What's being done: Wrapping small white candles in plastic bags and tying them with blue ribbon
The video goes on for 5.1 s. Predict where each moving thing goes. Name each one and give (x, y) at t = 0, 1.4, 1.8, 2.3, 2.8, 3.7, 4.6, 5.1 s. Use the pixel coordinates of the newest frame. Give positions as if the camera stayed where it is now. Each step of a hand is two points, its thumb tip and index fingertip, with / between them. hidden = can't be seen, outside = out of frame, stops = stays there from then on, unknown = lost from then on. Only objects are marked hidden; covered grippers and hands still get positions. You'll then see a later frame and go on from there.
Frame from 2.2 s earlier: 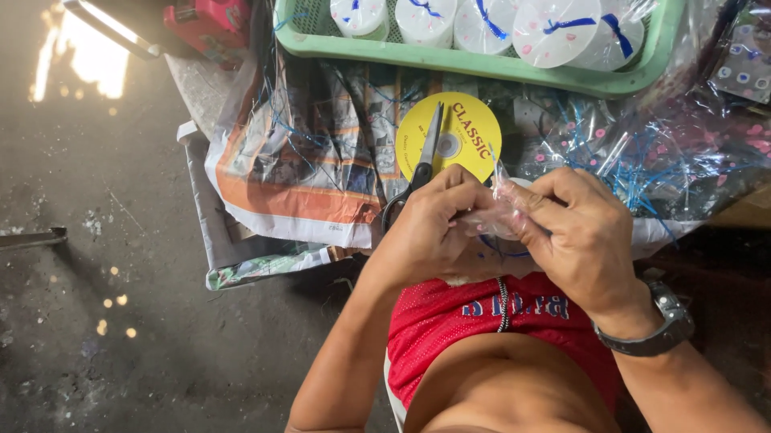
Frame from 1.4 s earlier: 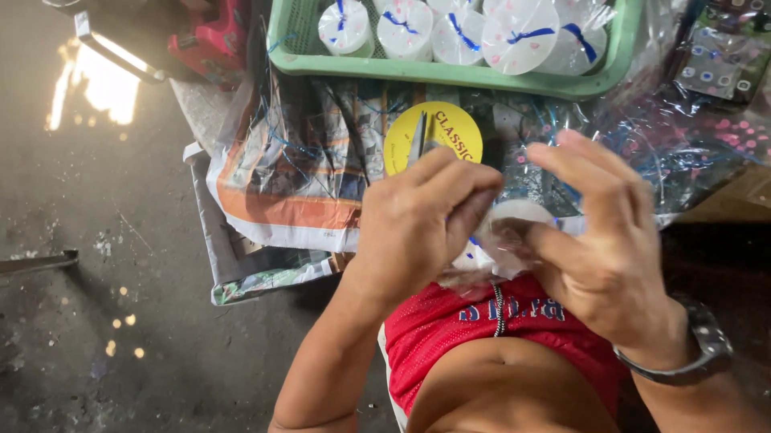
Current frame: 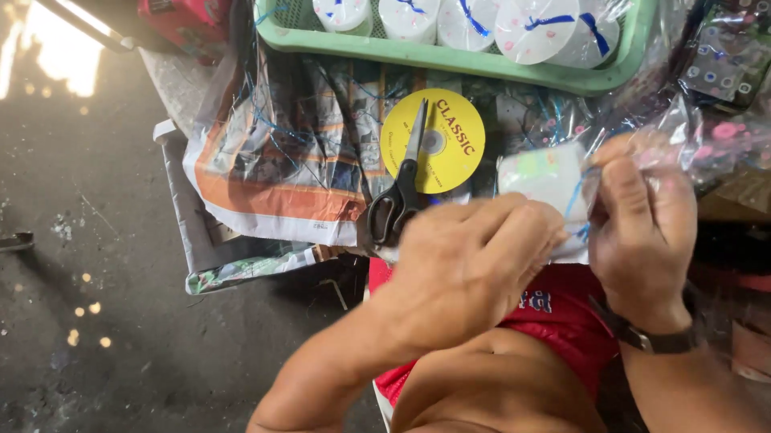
white candle in pink-dotted plastic bag: (545, 183) (529, 171) (503, 200) (509, 205) stops
thin light-blue tie strip: (578, 198) (537, 226) (518, 225) (494, 215) (526, 184) (531, 216) (519, 173) (519, 179)
left hand: (548, 233)/(538, 236) (519, 258)/(525, 258) (518, 262)/(518, 277) (489, 245)/(488, 256) (451, 179)/(445, 168) (502, 176)/(508, 173) (507, 184)/(506, 178) (511, 178)/(504, 193)
right hand: (621, 161)/(595, 178) (579, 154)/(565, 174) (520, 183)/(545, 190) (523, 216)/(508, 215) (499, 182)/(496, 181) (517, 178)/(509, 176) (530, 183)/(525, 180) (506, 189)/(529, 184)

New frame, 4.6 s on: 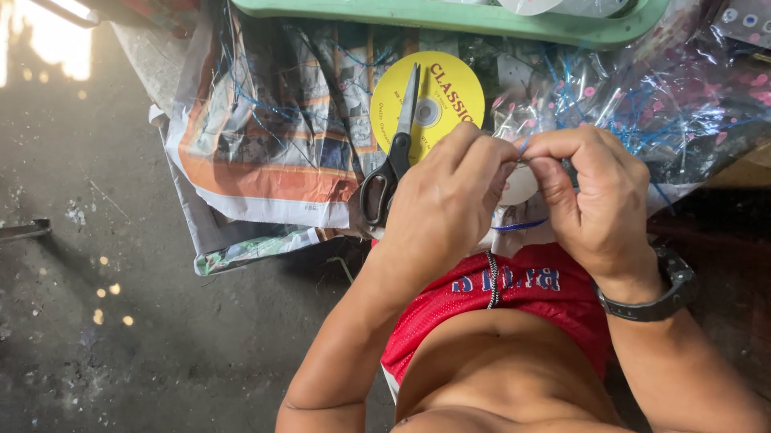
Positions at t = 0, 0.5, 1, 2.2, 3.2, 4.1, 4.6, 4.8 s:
thin light-blue tie strip: (524, 149) (524, 157) (538, 172) (534, 167) hidden (528, 194) (524, 178) (523, 171)
left hand: (510, 163)/(509, 156) (514, 156)/(508, 173) (524, 165)/(514, 180) (529, 166)/(516, 182) unknown
right hand: (536, 161)/(532, 156) (509, 168)/(536, 162) (527, 185)/(555, 171) (515, 180)/(537, 164) (562, 178)/(570, 180) (573, 242)/(569, 238) (605, 262)/(575, 243) (600, 210)/(551, 202)

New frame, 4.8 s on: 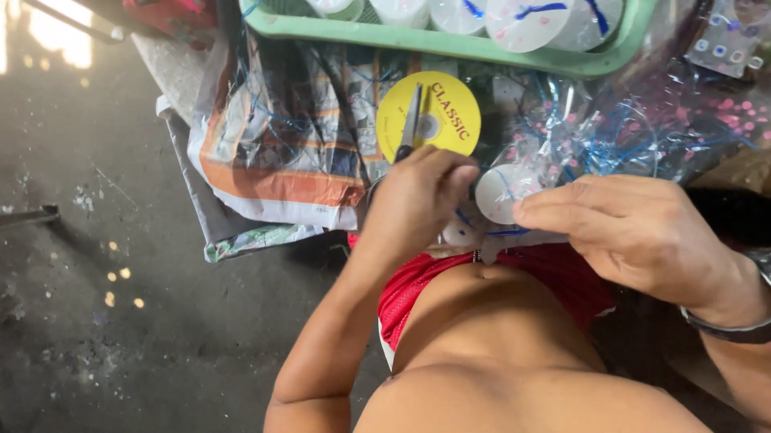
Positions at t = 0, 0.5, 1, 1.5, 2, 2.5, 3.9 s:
black-handled scissors: (407, 140) (407, 140) (407, 140) (407, 140) (407, 140) (407, 140) (390, 171)
thin light-blue tie strip: (504, 186) (503, 185) (514, 214) (546, 204) (546, 170) (532, 178) (566, 213)
left hand: (469, 168)/(464, 165) (491, 159)/(483, 170) (480, 143)/(473, 161) (532, 189)/(536, 179) (539, 166)/(543, 159) (521, 172)/(521, 181) (390, 213)/(381, 156)
right hand: (565, 223)/(525, 216) (529, 232)/(515, 227) (530, 192)/(529, 196) (524, 171)/(522, 171) (558, 174)/(543, 176) (534, 184)/(535, 175) (575, 220)/(564, 213)

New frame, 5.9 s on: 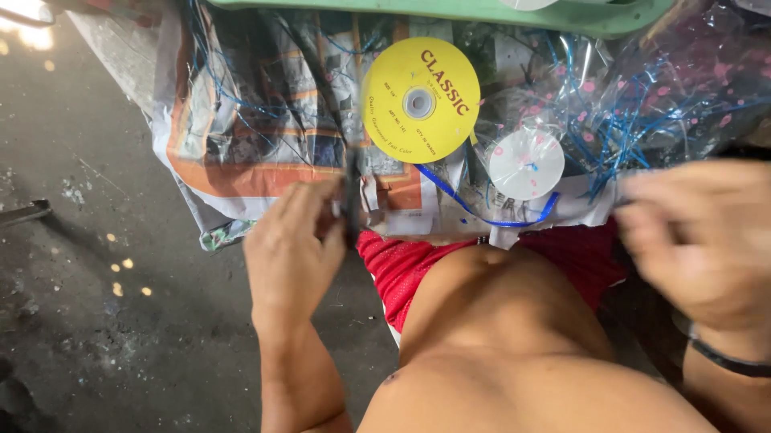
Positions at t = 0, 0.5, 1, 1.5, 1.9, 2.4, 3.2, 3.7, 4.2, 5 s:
black-handled scissors: (352, 168) (338, 140) stops
yellow CLASSIC ribbon spool: (420, 101) (420, 101) (422, 132) stops
white candle in pink-dotted plastic bag: (526, 164) (526, 164) (526, 164) (528, 165) (532, 162) (537, 152) (537, 152) (544, 167) (531, 180) (524, 157)
dark blue ribbon: (488, 220) (536, 247) (186, 147) (493, 126) (535, 127) (521, 125) (553, 181) (525, 162) (533, 150) (537, 148)
left hand: (344, 213)/(341, 186) (529, 264)/(532, 238) (62, 97)/outside (490, 127)/(500, 119) (516, 131)/(526, 120) (486, 139)/(484, 139) (540, 183)/(552, 176) (525, 166)/(521, 165) (545, 154)/(531, 149) (524, 152)/(526, 152)
right hand: (591, 208)/(587, 198) (555, 249)/(559, 242) (508, 202)/(557, 109) (513, 213)/(566, 145) (558, 140)/(557, 120) (596, 146)/(589, 115) (565, 188)/(569, 186) (584, 165)/(582, 158) (555, 168)/(555, 168) (547, 168)/(553, 151)

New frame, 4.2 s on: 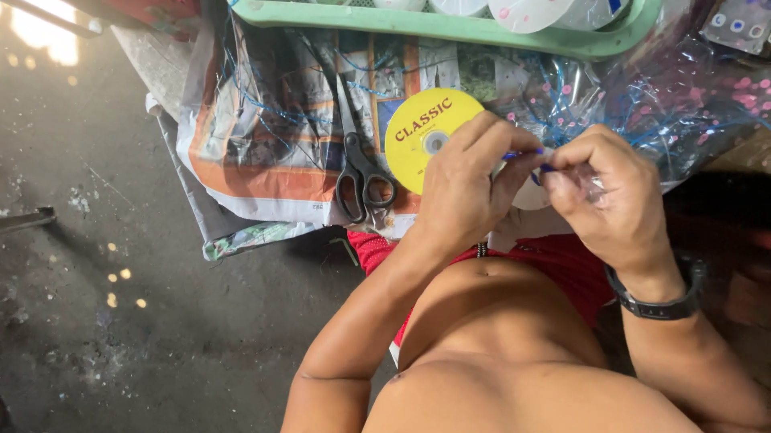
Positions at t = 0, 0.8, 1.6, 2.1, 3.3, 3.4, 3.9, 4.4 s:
black-handled scissors: (353, 146) (353, 146) (353, 146) (353, 146) (486, 238) (508, 236) (521, 237) (532, 214)
white candle in pink-dotted plastic bag: (532, 184) (526, 162) (512, 161) (506, 162) (535, 146) stops
dark blue ribbon: (534, 159) (533, 157) (518, 171) (507, 187) (548, 160) (548, 159) (563, 156) (558, 158)
left hand: (545, 159)/(532, 155) (526, 158)/(528, 159) (491, 211)/(491, 201) (506, 230)/(495, 234) (487, 295)/(506, 241) (496, 296)/(514, 245) (514, 303)/(515, 249) (524, 278)/(528, 216)
right hand: (554, 175)/(554, 176) (546, 172)/(552, 159) (535, 173)/(542, 142) (526, 143)/(543, 141) (561, 182)/(559, 171) (564, 194)/(569, 173) (580, 186)/(583, 176) (573, 189)/(580, 183)

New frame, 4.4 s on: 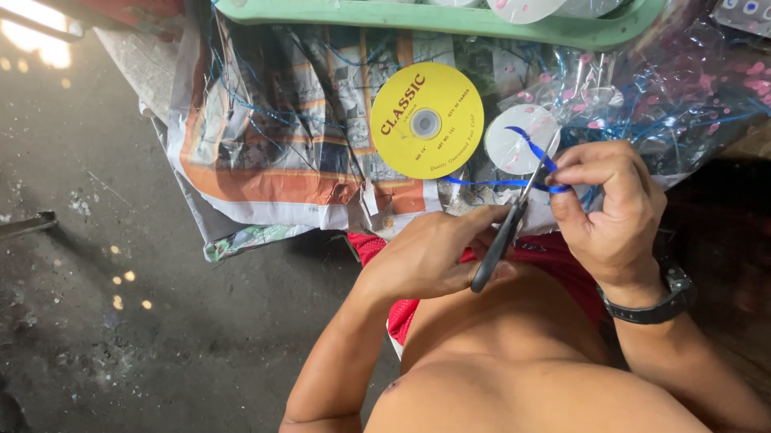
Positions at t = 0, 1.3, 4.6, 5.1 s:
black-handled scissors: (517, 210) (465, 148) (397, 149) (397, 149)
white candle in pink-dotted plastic bag: hidden hidden (564, 154) (544, 168)
thin light-blue tie strip: hidden hidden (190, 64) (330, 216)
left hand: (510, 275)/(515, 212) (421, 169)/(445, 125) (154, 59)/(169, 58) (381, 209)/(384, 184)
right hand: (557, 184)/(565, 177) (546, 116)/(542, 103) (631, 148)/(630, 129) (671, 218)/(700, 136)

